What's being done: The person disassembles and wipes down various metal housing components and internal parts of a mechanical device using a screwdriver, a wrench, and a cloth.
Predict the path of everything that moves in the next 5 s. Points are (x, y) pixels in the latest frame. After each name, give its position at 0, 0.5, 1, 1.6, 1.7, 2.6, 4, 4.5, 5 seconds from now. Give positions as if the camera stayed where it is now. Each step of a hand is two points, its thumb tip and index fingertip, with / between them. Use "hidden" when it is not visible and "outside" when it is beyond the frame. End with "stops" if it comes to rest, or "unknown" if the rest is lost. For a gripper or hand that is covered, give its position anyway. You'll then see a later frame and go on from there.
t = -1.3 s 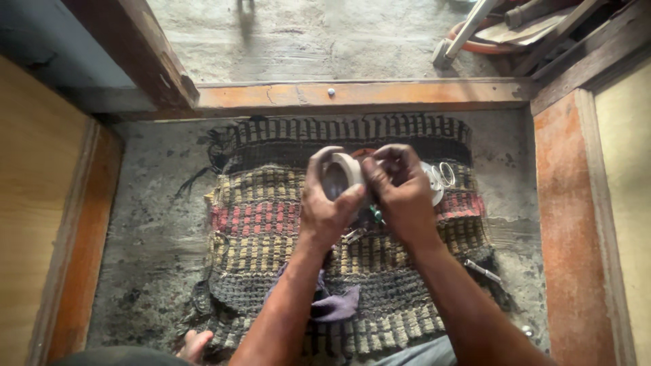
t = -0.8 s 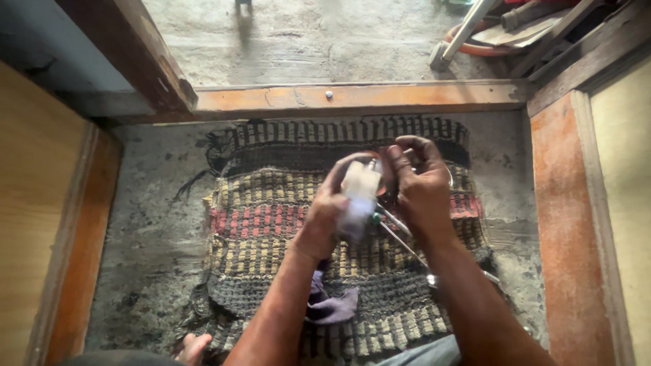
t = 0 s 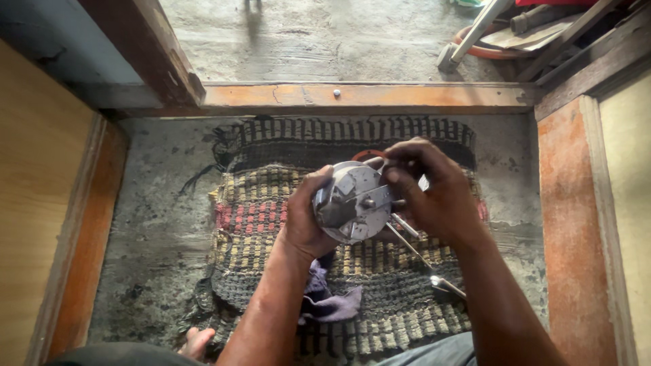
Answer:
left hand: (324, 164)/(369, 165) (328, 172)/(368, 171) (341, 174)/(371, 176) (340, 178)/(371, 185) (341, 178)/(371, 183) (333, 182)/(363, 179) (332, 175)/(365, 172) (326, 164)/(360, 154) (323, 167)/(353, 163)
right hand: (389, 175)/(390, 159) (382, 185)/(381, 180) (369, 188)/(370, 178) (370, 189)/(366, 180) (371, 190)/(368, 182) (372, 186)/(370, 179) (373, 185)/(368, 170) (362, 178)/(358, 166) (360, 182)/(362, 171)

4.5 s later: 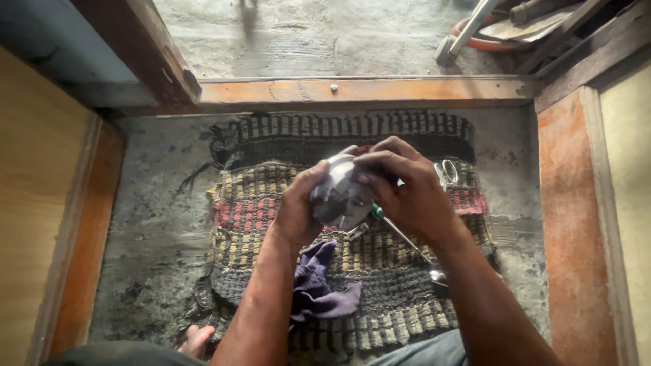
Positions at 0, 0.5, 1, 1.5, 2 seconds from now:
round silver metal housing: (343, 193) (343, 193) (276, 156) (302, 163) (323, 176)
purple cloth: (320, 289) (320, 289) (320, 289) (303, 284) (326, 223)
left hand: (321, 162)/(357, 152) (319, 165)/(350, 161) (234, 140)/(268, 115) (274, 149)/(294, 125) (308, 161)/(323, 136)
right hand: (358, 175)/(353, 163) (356, 180)/(358, 169) (385, 221)/(365, 214) (336, 232)/(338, 232) (347, 184)/(338, 169)

